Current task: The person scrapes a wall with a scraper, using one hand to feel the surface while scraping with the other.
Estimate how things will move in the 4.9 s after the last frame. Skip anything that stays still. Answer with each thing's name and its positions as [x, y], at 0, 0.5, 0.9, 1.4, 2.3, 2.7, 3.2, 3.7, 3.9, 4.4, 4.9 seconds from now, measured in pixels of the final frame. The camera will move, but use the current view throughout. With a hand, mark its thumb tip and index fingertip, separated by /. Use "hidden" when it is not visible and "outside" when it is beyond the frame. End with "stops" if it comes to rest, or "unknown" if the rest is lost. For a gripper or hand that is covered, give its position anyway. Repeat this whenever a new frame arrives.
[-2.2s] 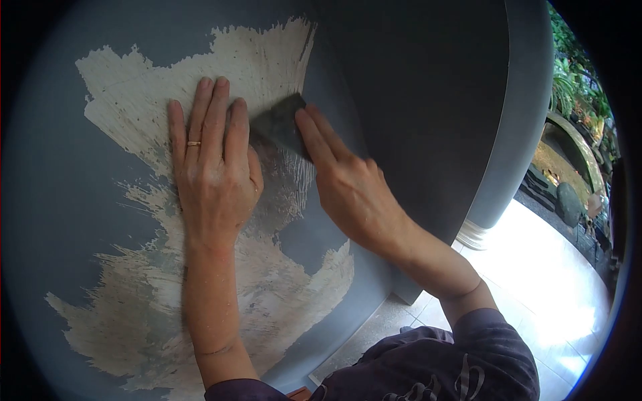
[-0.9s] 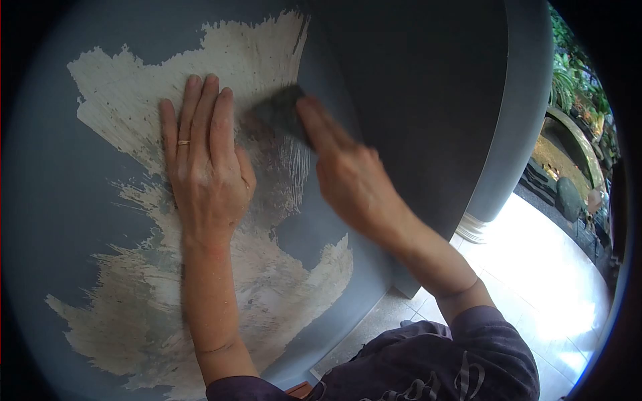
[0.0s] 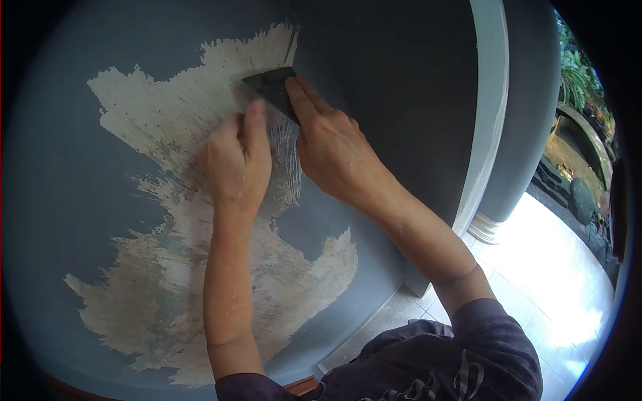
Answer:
metal scraper with wooden handle: [287, 103] [324, 128] [322, 117] [319, 111] [315, 116] [312, 112] [297, 118] [304, 106] [304, 103] [307, 96] [311, 97]
left hand: [257, 108]/[256, 130] [295, 80]/[307, 96] [306, 79]/[312, 88] [296, 76]/[322, 90] [297, 81]/[317, 98] [283, 71]/[297, 90] [267, 82]/[270, 108] [277, 75]/[278, 93] [276, 77]/[278, 93] [276, 69]/[277, 82] [279, 64]/[279, 75]
right hand: [314, 132]/[299, 84] [332, 150]/[321, 134] [325, 132]/[307, 136] [312, 125]/[306, 135] [304, 130]/[299, 135] [307, 123]/[298, 136] [308, 159]/[315, 120] [322, 136]/[317, 107] [325, 139]/[319, 112] [323, 130]/[320, 108] [328, 124]/[325, 103]

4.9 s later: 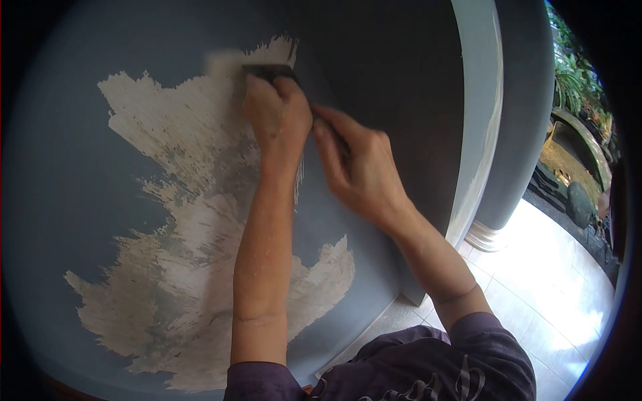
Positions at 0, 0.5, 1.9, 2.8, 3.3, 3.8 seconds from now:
metal scraper with wooden handle: [309, 106] [311, 99] [315, 91] [338, 209] [325, 178] [325, 173]
left hand: [279, 75]/[279, 86] [282, 71]/[280, 81] [286, 61]/[280, 66] [326, 179]/[333, 184] [319, 149]/[325, 157] [313, 146]/[318, 166]
right hand: [324, 132]/[321, 112] [325, 125]/[320, 104] [331, 112]/[325, 94] [336, 227]/[327, 230] [324, 193]/[314, 204] [323, 187]/[313, 201]

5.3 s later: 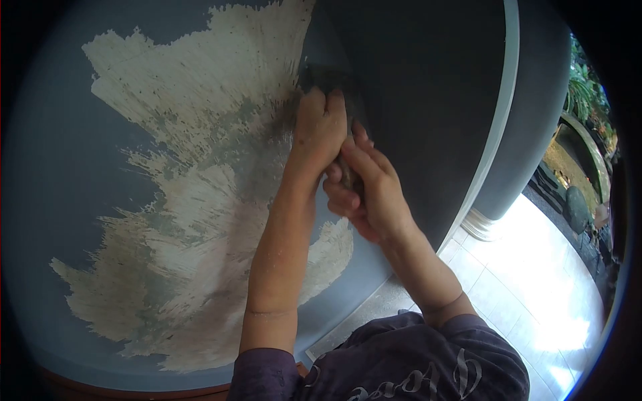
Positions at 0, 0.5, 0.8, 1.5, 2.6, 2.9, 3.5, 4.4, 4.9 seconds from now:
metal scraper with wooden handle: [348, 125] [348, 119] [346, 106] [339, 145] [349, 109] [339, 136] [346, 105] [334, 141] [337, 141]
left hand: [341, 91]/[342, 108] [344, 84]/[336, 96] [345, 70]/[335, 87] [322, 110]/[331, 140] [335, 79]/[339, 100] [332, 104]/[334, 125] [331, 73]/[334, 97] [332, 108]/[327, 129] [324, 105]/[330, 126]
right hand: [346, 144]/[333, 154] [346, 128]/[333, 141] [339, 118]/[328, 135] [335, 162]/[322, 176] [344, 127]/[331, 137] [334, 156]/[322, 166] [341, 123]/[330, 135] [329, 162]/[315, 172] [333, 156]/[320, 168]

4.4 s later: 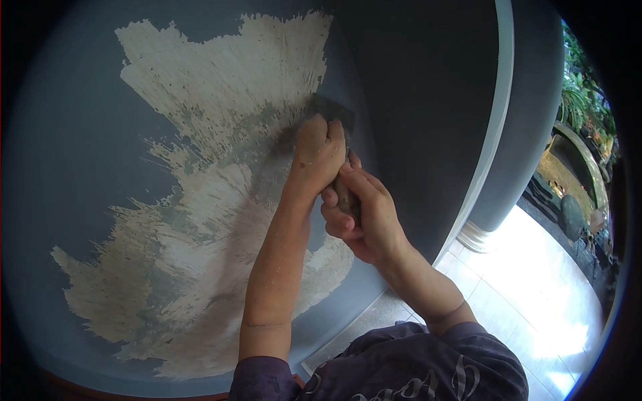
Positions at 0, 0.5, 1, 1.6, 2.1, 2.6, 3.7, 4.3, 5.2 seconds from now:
metal scraper with wooden handle: [347, 147] [349, 148] [347, 152] [354, 152] [354, 154] [354, 156] [352, 149] [357, 132] [362, 139]
left hand: [346, 117]/[339, 138] [337, 115]/[342, 134] [338, 125]/[341, 149] [338, 122]/[340, 149] [344, 127]/[345, 151] [347, 130]/[344, 150] [340, 121]/[342, 142] [344, 106]/[346, 125] [347, 110]/[349, 133]
right hand: [344, 164]/[330, 174] [347, 160]/[334, 170] [344, 172]/[329, 181] [350, 169]/[337, 181] [355, 172]/[343, 184] [352, 175]/[341, 184] [348, 167]/[336, 174] [356, 150]/[343, 153] [360, 159]/[346, 172]

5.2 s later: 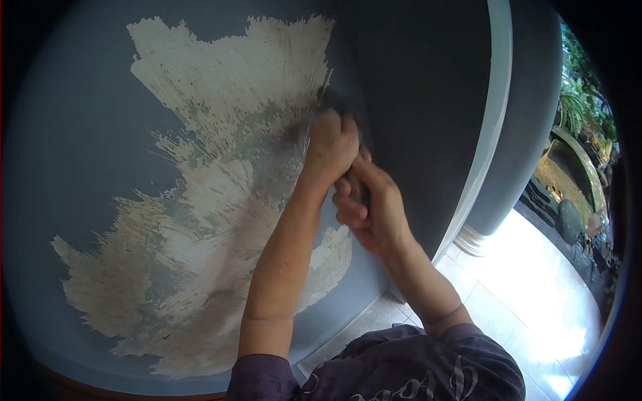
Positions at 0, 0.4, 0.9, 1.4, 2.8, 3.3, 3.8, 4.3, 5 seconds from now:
metal scraper with wooden handle: [360, 138] [348, 146] [353, 146] [359, 135] [355, 150] [354, 146] [363, 133] [361, 131] [362, 127]
left hand: [346, 111]/[348, 132] [337, 120]/[339, 142] [341, 119]/[343, 139] [347, 108]/[350, 128] [341, 122]/[343, 143] [339, 118]/[342, 141] [347, 106]/[348, 123] [343, 103]/[344, 119] [345, 101]/[348, 117]
right hand: [359, 157]/[345, 169] [346, 165]/[335, 173] [351, 164]/[338, 174] [357, 151]/[344, 157] [352, 165]/[340, 175] [349, 163]/[337, 173] [359, 150]/[349, 159] [358, 147]/[346, 160] [359, 142]/[348, 153]

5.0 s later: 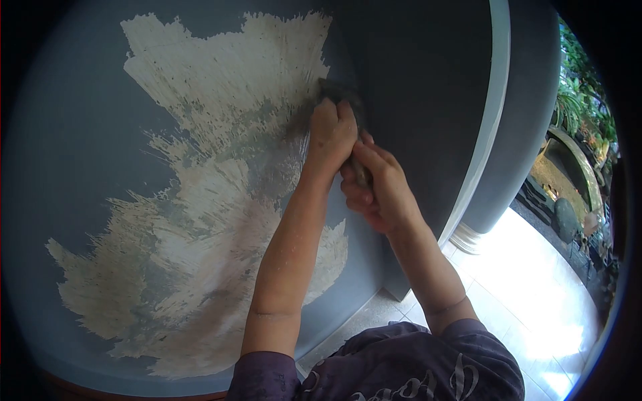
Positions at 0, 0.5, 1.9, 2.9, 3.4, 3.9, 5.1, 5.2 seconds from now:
metal scraper with wooden handle: [359, 125] [364, 136] [353, 139] [343, 144] [347, 122] [342, 131] [327, 83] [336, 53]
left hand: [343, 98]/[345, 115] [346, 109]/[347, 127] [336, 108]/[337, 123] [325, 116]/[331, 126] [331, 92]/[338, 112] [327, 104]/[325, 118] [224, 97]/[205, 65] [224, 98]/[206, 66]
right hand: [356, 140]/[345, 152] [365, 148]/[351, 156] [358, 157]/[339, 156] [347, 162]/[338, 147] [349, 138]/[344, 125] [345, 162]/[352, 131] [349, 114]/[345, 93] [352, 82]/[348, 66]

